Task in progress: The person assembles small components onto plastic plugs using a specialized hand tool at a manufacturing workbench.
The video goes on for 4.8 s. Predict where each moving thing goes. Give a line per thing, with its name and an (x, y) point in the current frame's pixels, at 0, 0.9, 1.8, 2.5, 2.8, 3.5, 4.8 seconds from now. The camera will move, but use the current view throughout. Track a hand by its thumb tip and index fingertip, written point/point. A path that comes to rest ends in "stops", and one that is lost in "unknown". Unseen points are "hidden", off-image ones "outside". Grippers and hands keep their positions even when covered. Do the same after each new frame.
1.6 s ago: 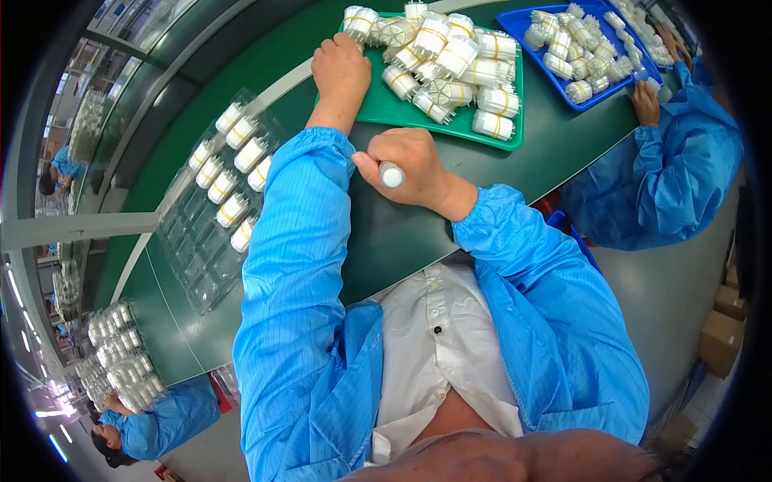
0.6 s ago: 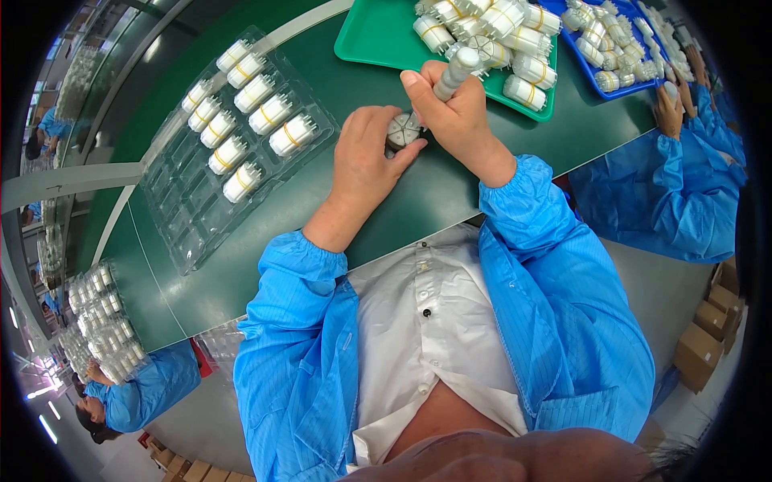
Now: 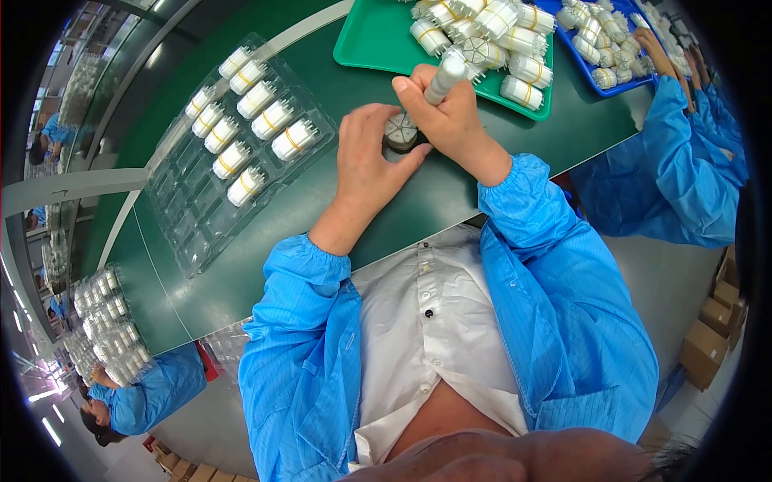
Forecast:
grey cylindrical hand tool: (439, 84) (452, 78) (445, 82) (443, 84) (442, 73) (454, 91) (458, 80)
rubber-banded bundle of white plugs: (401, 131) (400, 126) (402, 127) (402, 126) (403, 127) hidden (218, 221)
left hand: (410, 144)/(394, 106) (408, 142)/(391, 104) (408, 143)/(392, 106) (407, 142)/(386, 98) (411, 145)/(388, 98) (226, 217)/(214, 197) (409, 144)/(395, 113)
right hand: (399, 83)/(423, 107) (407, 72)/(429, 100) (403, 82)/(425, 105) (396, 87)/(420, 107) (397, 78)/(420, 99) (403, 77)/(421, 99) (412, 72)/(429, 100)

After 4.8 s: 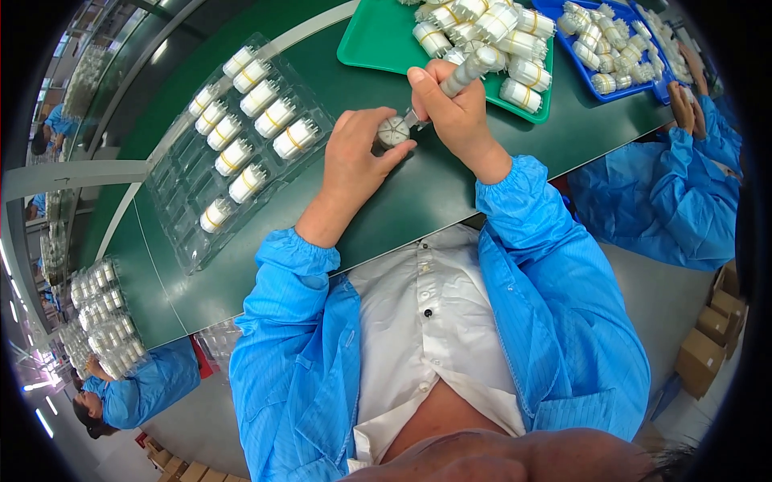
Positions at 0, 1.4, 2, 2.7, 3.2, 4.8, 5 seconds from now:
grey cylindrical hand tool: (456, 82) (435, 95) (449, 83) (436, 82) (464, 83) stops
rubber-banded bundle of white plugs: (392, 131) (397, 127) (398, 128) (400, 128) (197, 180) (201, 196) (201, 196)
left hand: (407, 145)/(394, 114) (403, 142)/(393, 108) (407, 145)/(383, 100) (414, 146)/(390, 103) (207, 183)/(189, 163) (405, 119)/(388, 86) (410, 129)/(395, 95)
right hand: (411, 73)/(427, 102) (394, 87)/(416, 108) (406, 77)/(425, 102) (394, 84)/(414, 104) (422, 64)/(432, 91) stops

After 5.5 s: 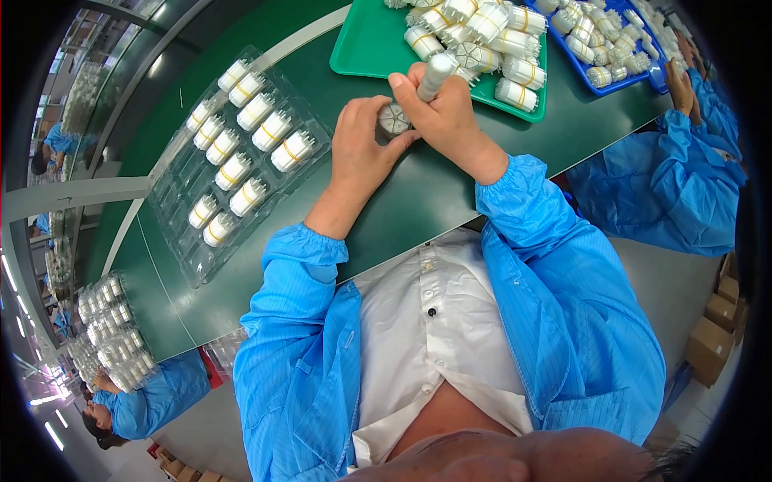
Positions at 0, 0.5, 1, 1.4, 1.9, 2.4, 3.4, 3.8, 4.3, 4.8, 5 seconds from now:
grey cylindrical hand tool: (431, 83) (450, 75) (454, 73) (419, 91) (422, 79) (436, 68) (418, 81) (457, 82) (412, 130) (436, 122) (451, 99)
rubber-banded bundle of white plugs: (393, 119) (396, 124) (392, 123) (391, 127) (390, 126) (393, 127) (393, 128) (229, 149) (208, 170) (194, 185) (194, 185)
rubber-banded bundle of white plugs: hidden hidden hidden hidden hidden hidden hidden hidden hidden (376, 51) (365, 132)
left hand: (407, 134)/(390, 104) (403, 137)/(397, 104) (403, 138)/(384, 102) (405, 141)/(385, 101) (405, 140)/(384, 101) (404, 142)/(380, 101) (403, 144)/(383, 108) (244, 160)/(218, 135) (293, 44)/(282, 20) (378, 64)/(372, 36) (379, 141)/(365, 113)
right hand: (393, 79)/(415, 103) (407, 67)/(425, 94) (405, 72)/(424, 98) (384, 89)/(409, 105) (387, 81)/(412, 101) (396, 75)/(415, 97) (385, 87)/(413, 103) (415, 68)/(427, 91) (375, 111)/(403, 120) (389, 102)/(416, 113) (401, 89)/(422, 105)

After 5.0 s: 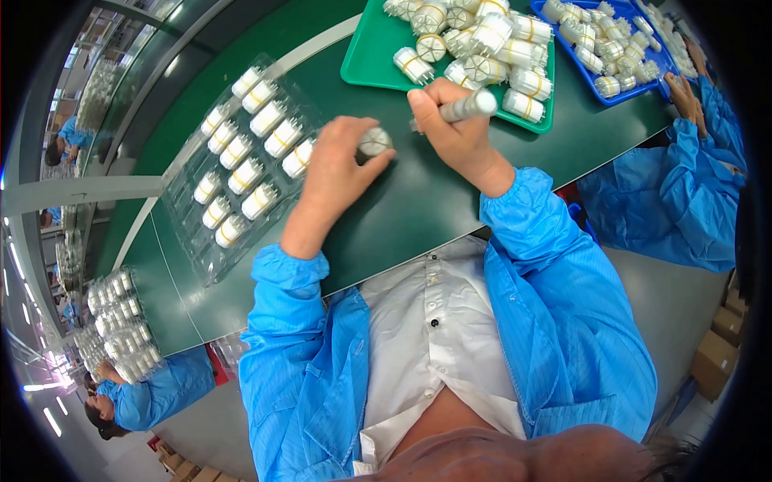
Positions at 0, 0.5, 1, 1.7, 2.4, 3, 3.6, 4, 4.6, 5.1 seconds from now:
grey cylindrical hand tool: (456, 111) (440, 102) (453, 97) (440, 96) (438, 97) (442, 97) (464, 102) (431, 128) (434, 131) (456, 93)
rubber-banded bundle of white plugs: (374, 142) (393, 150) (395, 148) (400, 148) (401, 148) (402, 148) (208, 128) (204, 146) (200, 173) (200, 173)
rubber-banded bundle of white plugs: (413, 65) (413, 65) (413, 65) (413, 65) (413, 65) (413, 65) (413, 65) (413, 65) (404, 65) (405, 156)
left hand: (387, 151)/(373, 123) (413, 164)/(394, 133) (406, 163)/(392, 127) (409, 164)/(386, 123) (412, 166)/(385, 122) (409, 165)/(385, 119) (229, 136)/(211, 110) (238, 121)/(227, 102) (400, 80)/(395, 43) (407, 170)/(408, 134)
right hand: (407, 101)/(428, 117) (399, 99)/(417, 125) (408, 94)/(425, 120) (400, 96)/(421, 118) (397, 97)/(418, 119) (400, 99)/(423, 118) (423, 84)/(434, 111) (389, 114)/(416, 124) (394, 111)/(419, 124) (412, 83)/(429, 108)

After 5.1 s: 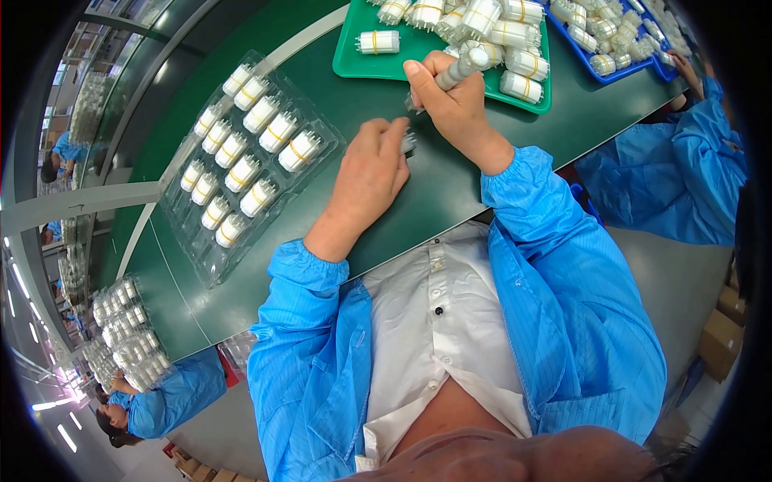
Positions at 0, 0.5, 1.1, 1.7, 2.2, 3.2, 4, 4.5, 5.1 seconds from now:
grey cylindrical hand tool: (452, 76) (445, 81) (442, 79) (403, 104) (436, 73) (416, 87) (469, 65) (416, 112) (462, 85)
rubber-banded bundle of white plugs: (404, 142) (391, 133) (391, 128) (389, 131) (396, 125) (397, 126) (371, 125) (283, 131) (190, 150)
rubber-banded bundle of white plugs: (379, 42) (379, 42) (379, 42) (379, 42) (379, 42) (379, 42) (379, 42) (379, 42) (382, 71)
left hand: (406, 157)/(405, 121) (407, 149)/(381, 120) (404, 144)/(372, 110) (403, 139)/(384, 104) (407, 141)/(379, 99) (410, 143)/(382, 97) (382, 136)/(368, 95) (189, 143)/(179, 132) (388, 84)/(379, 53)
right hand: (407, 68)/(425, 92) (401, 79)/(420, 105) (393, 83)/(417, 104) (376, 95)/(402, 104) (396, 72)/(417, 93) (378, 90)/(408, 102) (430, 47)/(437, 75) (372, 105)/(401, 110) (410, 73)/(429, 96)

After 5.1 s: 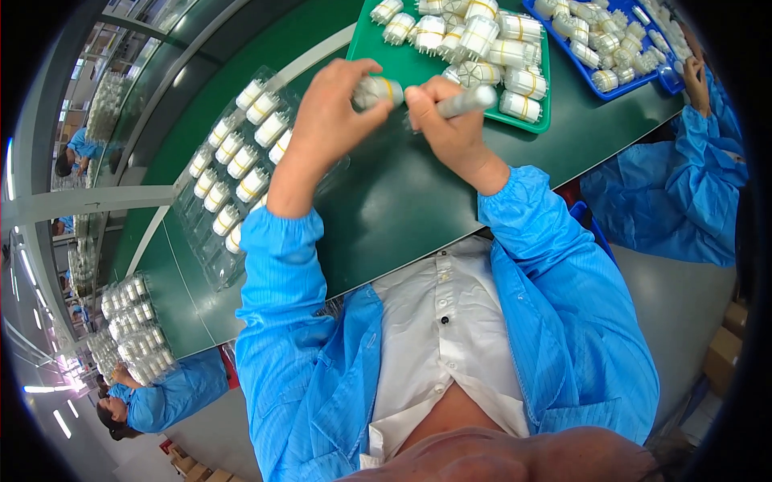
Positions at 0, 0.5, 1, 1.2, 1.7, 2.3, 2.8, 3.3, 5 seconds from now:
grey cylindrical hand tool: (454, 106) (434, 94) (441, 87) (419, 96) (430, 86) (426, 94) (428, 90) (433, 90) (446, 110)
rubber-banded bundle of white plugs: (379, 93) (401, 140) (400, 138) (398, 140) (400, 139) (400, 139) (400, 139) (403, 138) (187, 184)
left hand: (385, 105)/(375, 76) (420, 158)/(402, 126) (409, 155)/(398, 122) (412, 153)/(394, 121) (411, 155)/(389, 113) (412, 154)/(388, 114) (414, 155)/(390, 114) (412, 155)/(389, 112) (373, 87)/(363, 64)

